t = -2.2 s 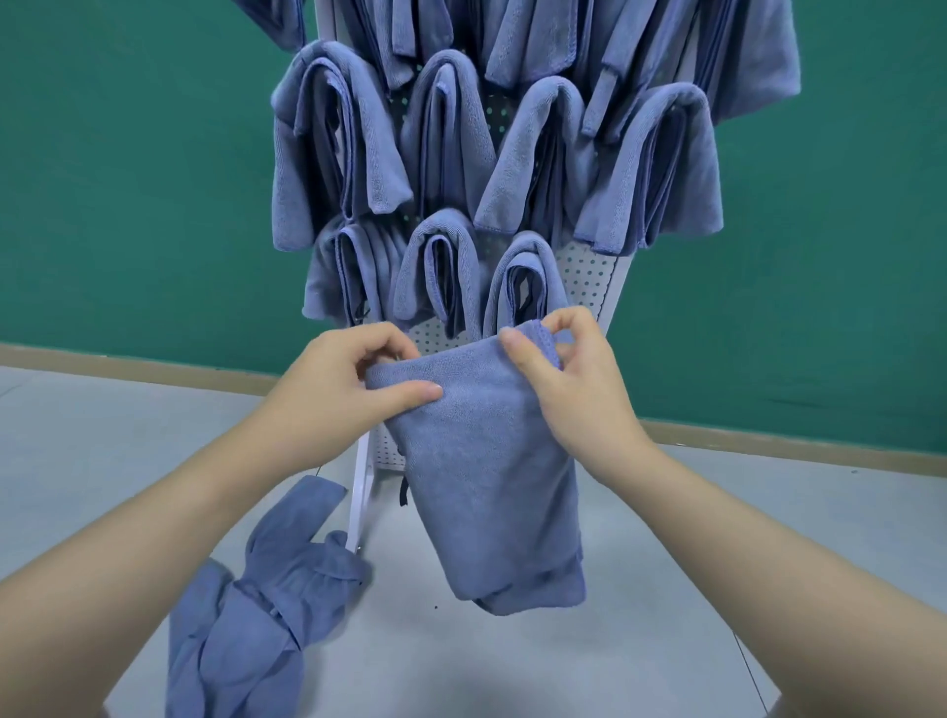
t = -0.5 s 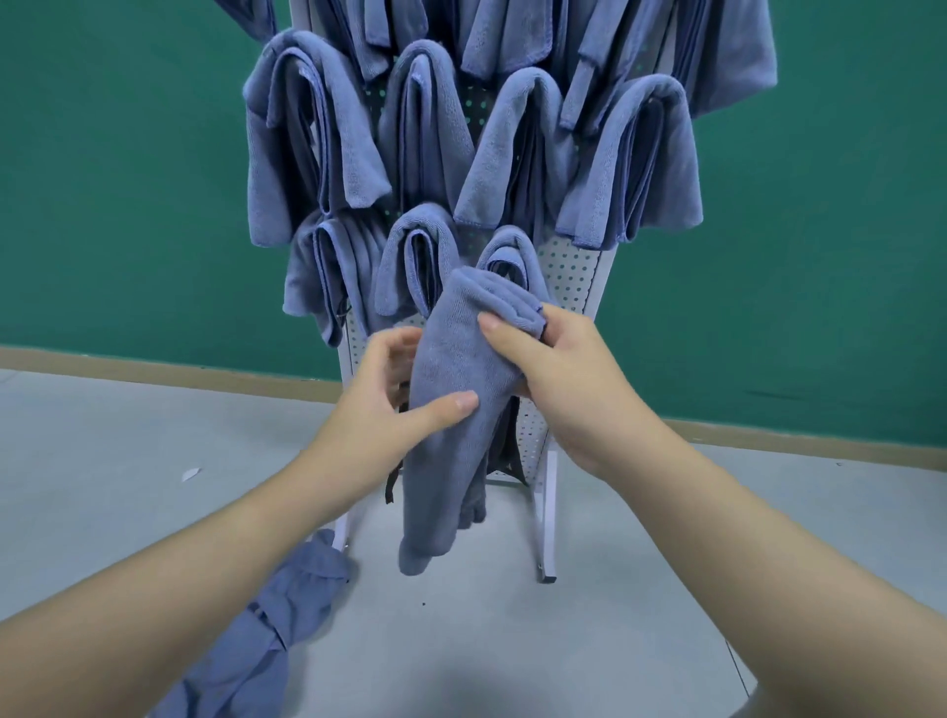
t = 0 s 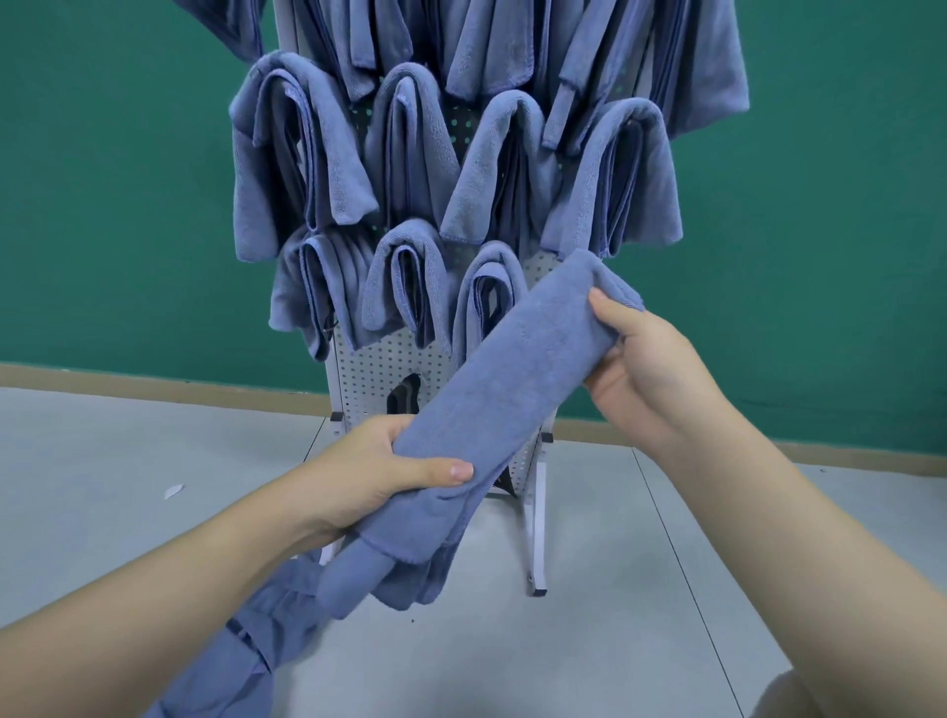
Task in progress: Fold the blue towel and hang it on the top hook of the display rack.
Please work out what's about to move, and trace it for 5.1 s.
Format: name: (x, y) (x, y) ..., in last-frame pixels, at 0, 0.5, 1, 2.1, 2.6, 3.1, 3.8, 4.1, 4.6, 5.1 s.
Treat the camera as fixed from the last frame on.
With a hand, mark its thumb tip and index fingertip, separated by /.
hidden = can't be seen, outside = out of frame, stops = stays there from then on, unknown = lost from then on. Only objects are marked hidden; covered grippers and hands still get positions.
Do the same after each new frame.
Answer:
blue towel: (481, 415) (444, 408) (476, 417) (619, 254) (594, 242) (576, 278) (576, 299) stops
blue towel with logo: (215, 684) (215, 684) (215, 684) (215, 684) (215, 684) (215, 684) (215, 684) (215, 684) (177, 588) (272, 566)
left hand: (471, 483)/(464, 467) (447, 440)/(455, 399) (494, 435)/(502, 400) (574, 281)/(595, 230) (559, 255)/(575, 244) (554, 312)/(565, 303) (309, 530)/(337, 513) (247, 641)/(248, 598) (265, 616)/(258, 630) (373, 496)/(370, 489)
right hand: (585, 299)/(564, 287) (580, 403)/(578, 369) (530, 414)/(513, 324) (647, 280)/(614, 232) (627, 259)/(597, 229) (577, 316)/(568, 301) (479, 454)/(483, 474) (402, 570)/(405, 564) (408, 555)/(406, 551) (367, 548)/(380, 501)

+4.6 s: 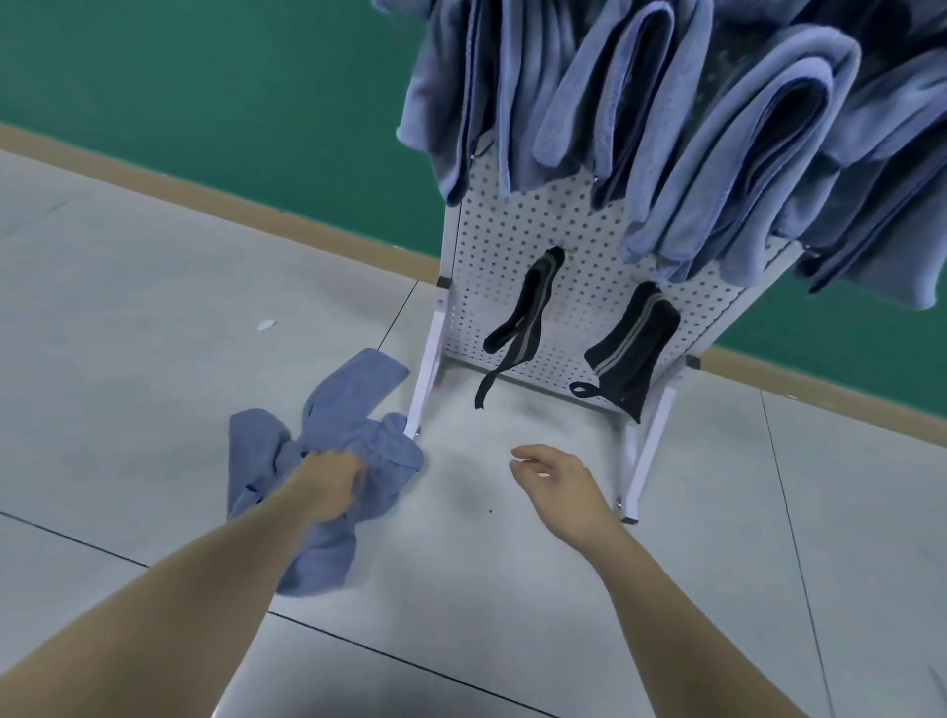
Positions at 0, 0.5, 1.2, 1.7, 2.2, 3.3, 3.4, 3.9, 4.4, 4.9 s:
blue towel with logo: (296, 511) (608, 669) hidden hidden hidden (849, 500) (857, 542) (850, 609) (822, 523) (819, 520)
left hand: (351, 472)/(345, 485) (507, 396)/(505, 388) (645, 217)/(618, 259) (526, 187)/(518, 233) (452, 260)/(469, 248) (423, 230)/(447, 247) (464, 235)/(464, 276) (419, 273)/(451, 286) (440, 232)/(437, 247) (423, 207)/(456, 231)
right hand: (516, 461)/(510, 454) (488, 454)/(504, 400) (876, 311)/(877, 376) (861, 280)/(853, 324) (840, 222)/(824, 269) (757, 321)/(778, 307) (746, 326)/(761, 295) (747, 357)/(748, 351) (759, 365)/(742, 309) (801, 302)/(801, 278)

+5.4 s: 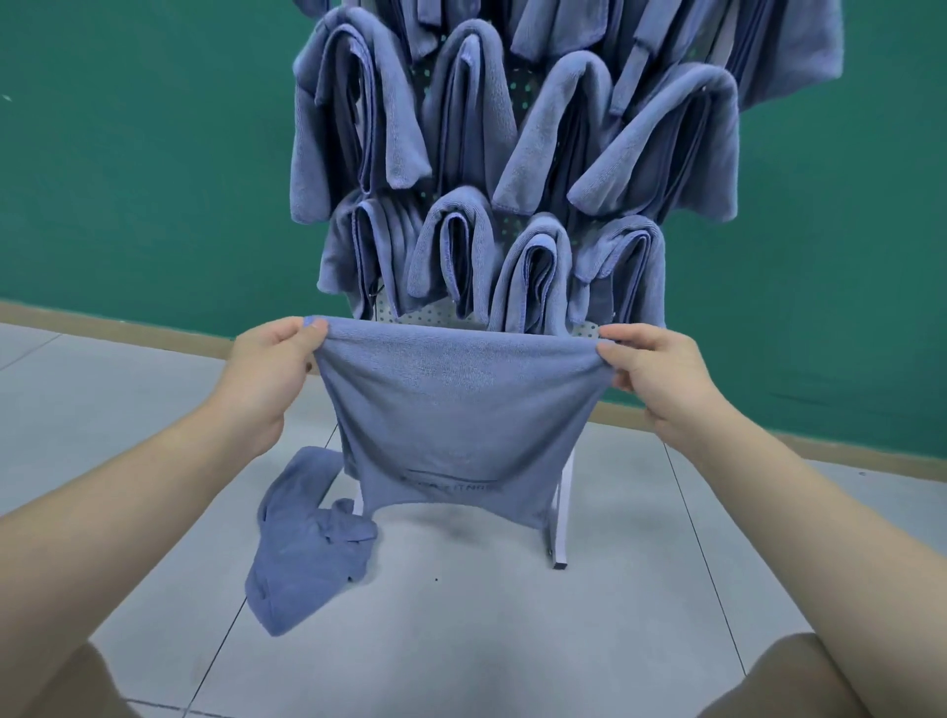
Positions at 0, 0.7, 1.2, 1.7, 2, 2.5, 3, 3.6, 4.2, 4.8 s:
blue towel with logo: (456, 417) (440, 428) (479, 468) (439, 492) (457, 525) (464, 465) (481, 508) (517, 482) (455, 366) (404, 369)
left hand: (324, 323)/(345, 333) (314, 312)/(321, 313) (348, 398)/(351, 399) (406, 396)/(387, 400) (460, 418)/(466, 429) (440, 382)/(473, 367) (474, 426)/(434, 430) (442, 431)/(407, 437) (444, 374)/(440, 350) (399, 329)/(387, 315)
right hand: (604, 347)/(597, 332) (596, 315)/(611, 354) (544, 384)/(558, 412) (501, 428)/(496, 447) (474, 402)/(466, 440) (487, 358)/(509, 400) (497, 354)/(529, 394) (482, 377)/(508, 404) (489, 297)/(471, 295) (429, 312)/(459, 360)

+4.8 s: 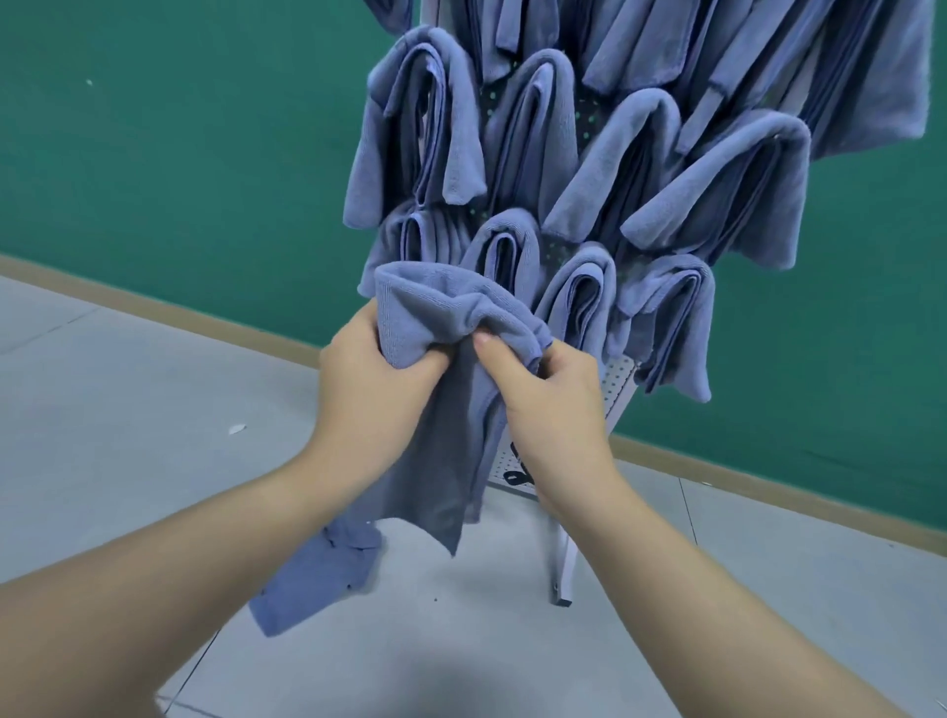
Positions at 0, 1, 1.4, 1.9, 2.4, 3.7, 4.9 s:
blue towel with logo: (444, 385) (473, 397) (470, 410) (462, 427) (574, 377) (603, 425) (575, 386)
left hand: (443, 344)/(433, 328) (450, 400)/(511, 325) (483, 366)/(492, 351) (503, 400)/(490, 382) (521, 451)/(510, 453) (541, 461)/(553, 432) (531, 370)/(536, 374)
right hand: (478, 330)/(501, 382) (461, 336)/(482, 374) (491, 309)/(483, 325) (475, 320)/(467, 323) (698, 253)/(690, 242) (633, 372)/(619, 362) (614, 380)/(604, 383)

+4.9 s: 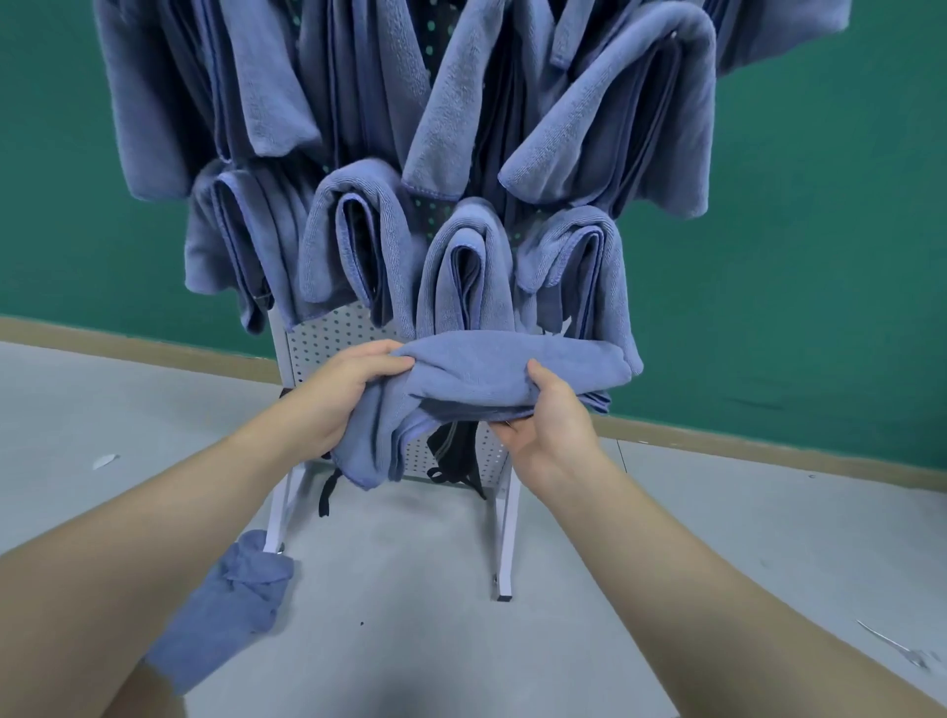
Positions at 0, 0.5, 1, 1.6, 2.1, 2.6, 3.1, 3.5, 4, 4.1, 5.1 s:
blue towel with logo: (473, 378) (449, 406) (455, 396) (462, 429) (453, 385) (481, 370) (478, 351) (471, 396) (390, 504) (319, 548) (215, 683)
left hand: (415, 365)/(425, 368) (439, 377)/(441, 387) (428, 365)/(432, 378) (452, 415)/(481, 416) (433, 350)/(447, 353) (454, 334)/(474, 334) (449, 312)/(466, 315) (451, 365)/(468, 369) (418, 457)/(417, 472) (393, 473)/(395, 483) (315, 492)/(307, 517)
right hand: (518, 365)/(511, 368) (509, 404)/(497, 399) (504, 375)/(496, 378) (527, 354)/(505, 356) (502, 345)/(486, 351) (523, 353)/(522, 351) (516, 337)/(498, 331) (508, 375)/(496, 369) (571, 385)/(577, 373) (535, 392)/(535, 344) (356, 512)/(406, 557)

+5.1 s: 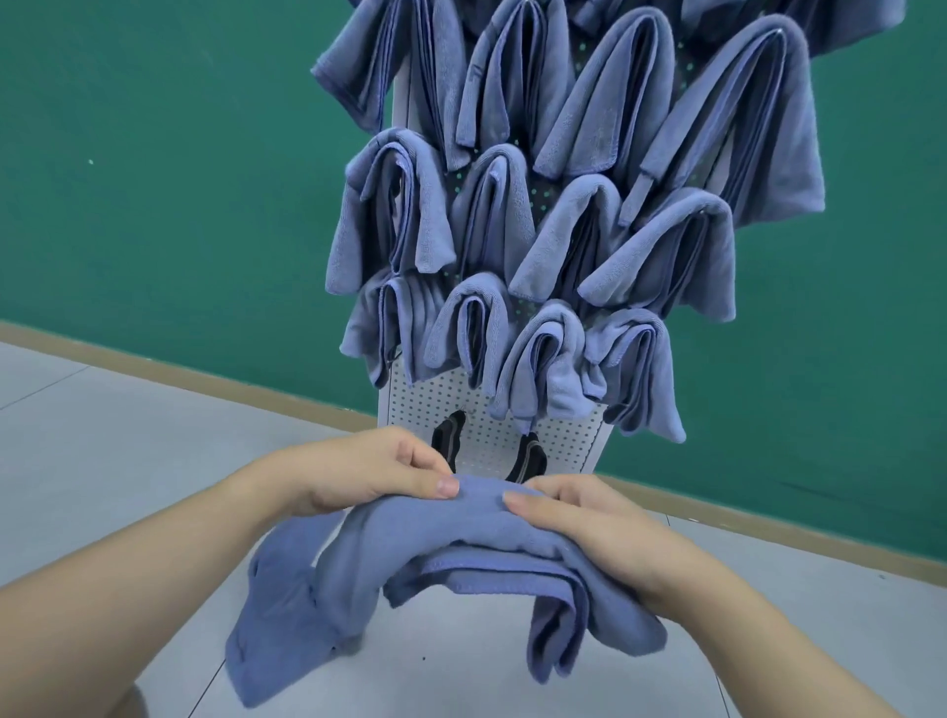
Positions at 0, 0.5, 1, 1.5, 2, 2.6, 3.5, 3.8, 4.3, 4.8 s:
blue towel with logo: (473, 545) (396, 396) (372, 375) (378, 393) (374, 383) stops
blue towel: (281, 614) (281, 614) (281, 614) (281, 614) (281, 614) (303, 628) (425, 519) (480, 530) (415, 572) (467, 486)
left hand: (466, 490)/(454, 509) (370, 373)/(390, 367) (365, 337)/(385, 347) (384, 380)/(393, 391) (268, 486)/(264, 499) (280, 587)/(260, 589) (464, 411)/(487, 406) (486, 459)/(468, 399) (464, 446)/(479, 449) (476, 538)/(467, 541)
right hand: (500, 499)/(521, 541) (420, 385)/(441, 403) (406, 352)/(411, 368) (411, 359)/(407, 377) (395, 456)/(400, 437) (381, 586)/(375, 577) (464, 409)/(482, 443) (525, 377)/(522, 418) (458, 509)/(452, 486) (486, 393)/(489, 394)

